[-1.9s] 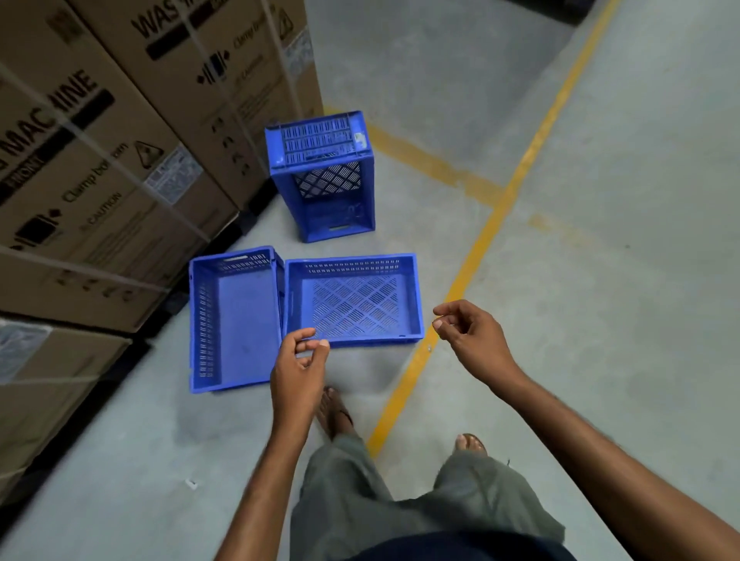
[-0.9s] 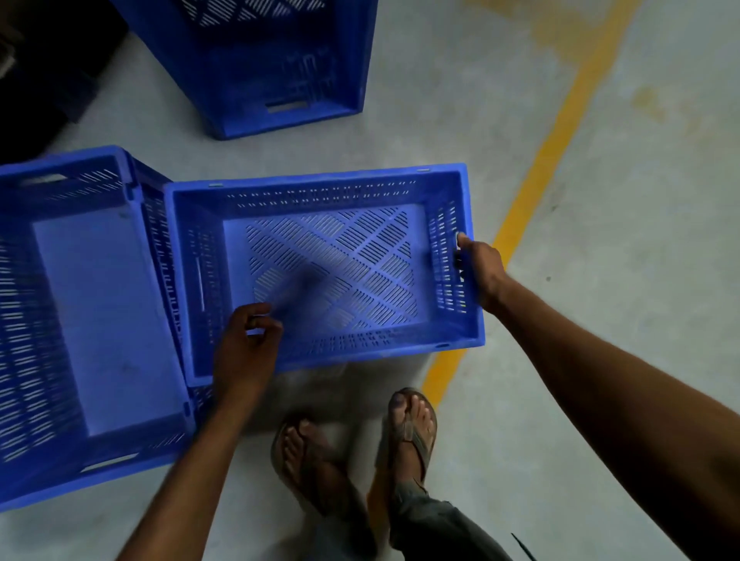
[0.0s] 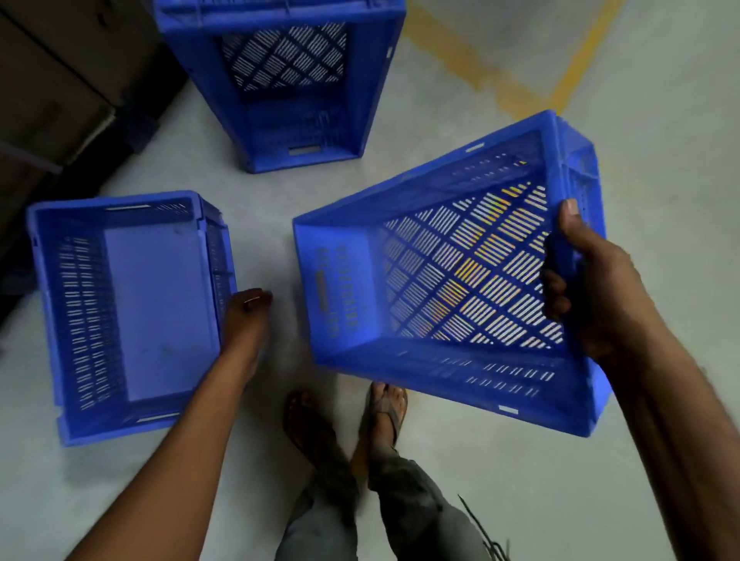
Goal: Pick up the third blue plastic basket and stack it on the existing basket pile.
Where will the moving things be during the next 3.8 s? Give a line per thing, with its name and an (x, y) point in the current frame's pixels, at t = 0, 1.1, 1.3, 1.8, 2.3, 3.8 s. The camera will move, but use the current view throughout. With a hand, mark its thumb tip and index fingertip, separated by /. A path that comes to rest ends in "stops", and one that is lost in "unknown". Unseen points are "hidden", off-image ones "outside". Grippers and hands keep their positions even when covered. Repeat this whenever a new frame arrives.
blue perforated plastic basket: (457, 278) (599, 530) outside hidden hidden outside
right hand: (579, 201)/(561, 248) outside outside outside unknown

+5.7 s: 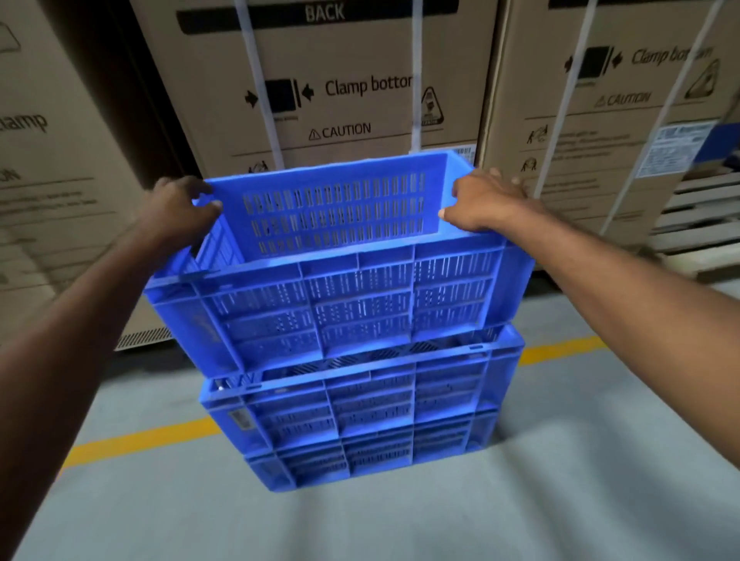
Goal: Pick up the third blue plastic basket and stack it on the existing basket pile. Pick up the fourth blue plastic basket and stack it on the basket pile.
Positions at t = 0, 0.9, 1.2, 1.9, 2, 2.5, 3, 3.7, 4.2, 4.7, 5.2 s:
left hand: (223, 201)/(212, 200) (263, 279)/(257, 272) (264, 278)/(250, 269) (260, 287)/(246, 291) (262, 292)/(247, 295) (38, 157)/(65, 103) unknown
right hand: (441, 207)/(456, 198) (401, 279)/(429, 263) (401, 281)/(425, 255) (408, 290)/(434, 263) (416, 298)/(434, 266) (483, 119)/(452, 77) unknown

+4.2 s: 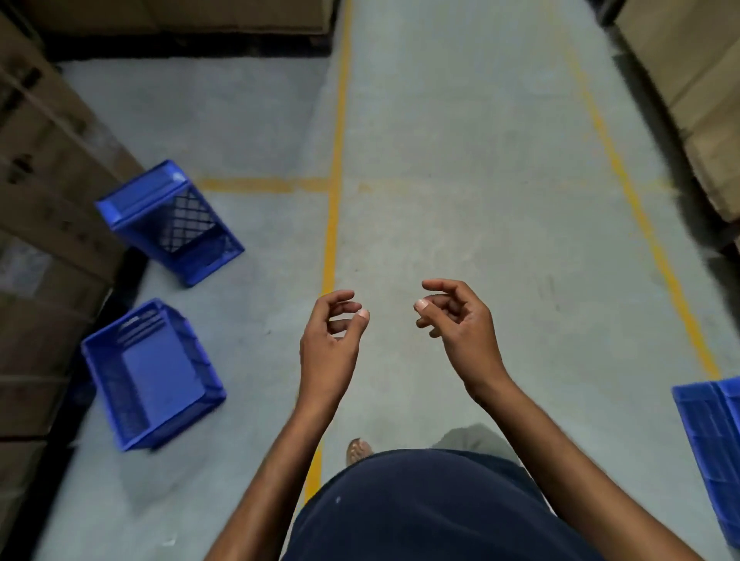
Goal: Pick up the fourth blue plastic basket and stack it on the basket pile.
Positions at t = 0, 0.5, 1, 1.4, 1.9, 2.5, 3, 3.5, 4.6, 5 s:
scuffed blue perforated plastic basket: (171, 222) (171, 222) (171, 222) (171, 222) (171, 222) (195, 221) (213, 211) (202, 158) (194, 154) (183, 185)
left hand: (363, 311)/(353, 294) (172, 266)/(160, 259) (64, 279)/(56, 279) (40, 232)/(38, 231) (78, 194)/(76, 194) (106, 219)/(105, 217) (92, 212)/(91, 211) (103, 217)/(109, 221) (11, 163)/(39, 172) outside/(13, 162)
right hand: (420, 305)/(424, 289) (230, 244)/(227, 235) (108, 226)/(107, 222) (82, 189)/(81, 184) (112, 176)/(112, 170) (145, 212)/(144, 206) (124, 175)/(138, 174) (65, 51)/(106, 71) outside/(97, 12) (135, 26)/(144, 53)

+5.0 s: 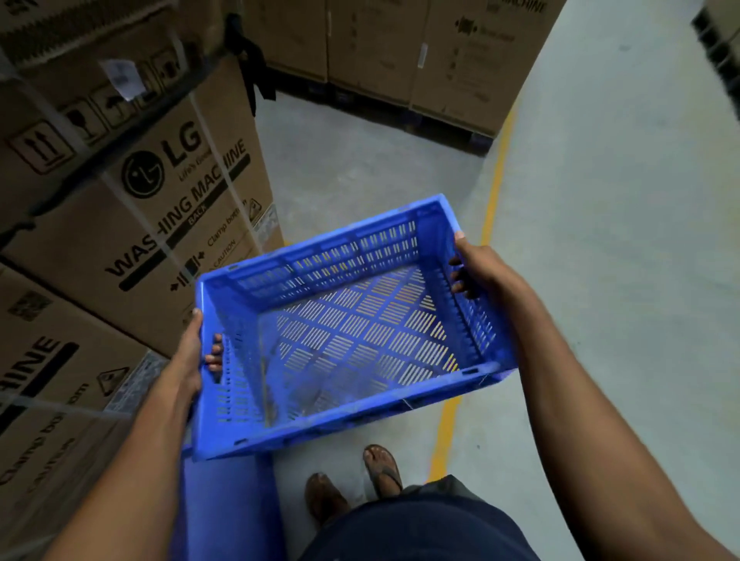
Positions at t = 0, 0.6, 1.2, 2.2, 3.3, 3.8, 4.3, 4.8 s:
scuffed blue perforated plastic basket: (350, 330) (342, 340) (381, 345) (555, 551) outside outside outside outside
left hand: (198, 309)/(216, 340) (209, 286)/(231, 322) (268, 276)/(283, 312) (564, 394)/(543, 422) outside outside unknown
right hand: (456, 233)/(450, 265) (460, 262)/(452, 290) (513, 292)/(504, 316) outside unknown

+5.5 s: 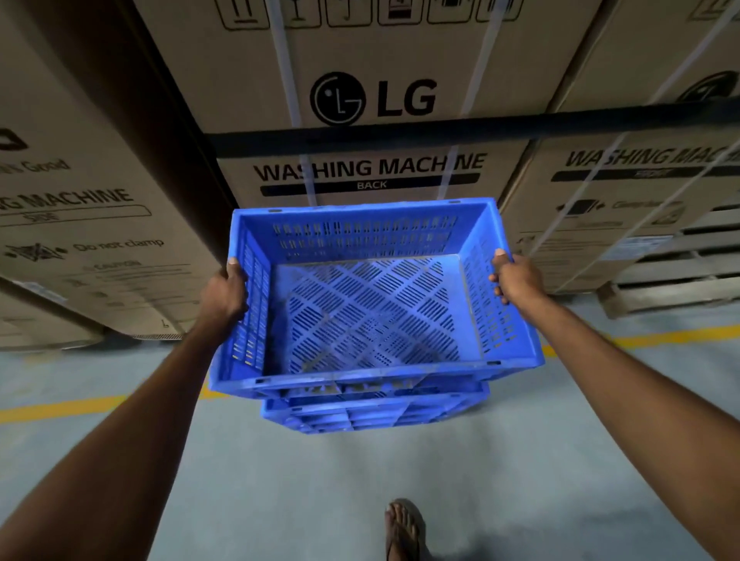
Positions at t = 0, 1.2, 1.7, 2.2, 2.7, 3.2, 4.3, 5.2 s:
scuffed blue perforated plastic basket: (372, 303) (374, 300) (372, 302) (375, 324) (374, 323) (370, 314) (370, 315) (356, 334)
left hand: (232, 253)/(249, 281) (259, 353)/(236, 339) (295, 377)/(287, 363) (288, 399)/(280, 385) (303, 398)/(284, 383) (248, 334)/(241, 321) (247, 354)/(234, 311) outside
right hand: (498, 251)/(491, 265) (435, 361)/(447, 350) (455, 355)/(459, 349) (465, 380)/(465, 376) (461, 388)/(452, 371) (490, 332)/(482, 305) (500, 340)/(506, 294) outside

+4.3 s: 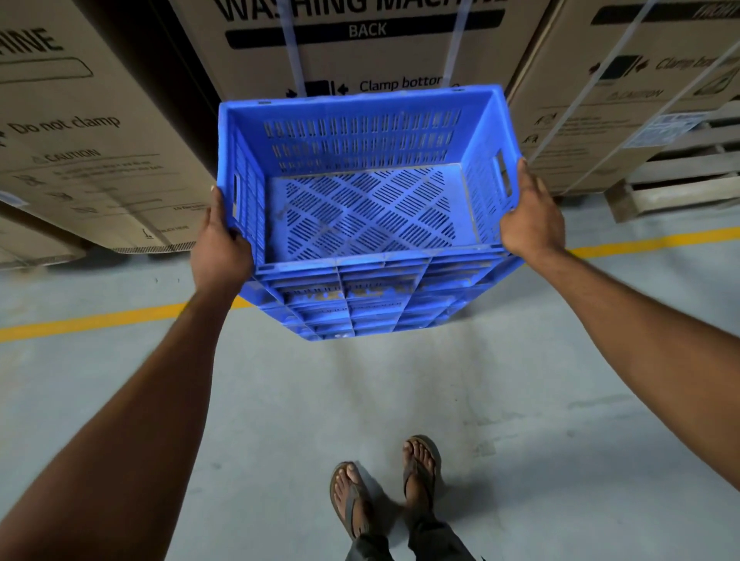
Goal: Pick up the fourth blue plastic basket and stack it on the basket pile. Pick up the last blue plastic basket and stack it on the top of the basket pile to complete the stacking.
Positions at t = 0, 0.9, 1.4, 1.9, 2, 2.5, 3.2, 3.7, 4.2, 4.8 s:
scuffed blue perforated plastic basket: (370, 199) (355, 221) (355, 221) (355, 221) (355, 221) hidden hidden hidden hidden hidden
left hand: (232, 238)/(212, 189) (245, 465)/(226, 422) outside unknown
right hand: (517, 217)/(528, 164) (496, 456)/(490, 424) outside unknown

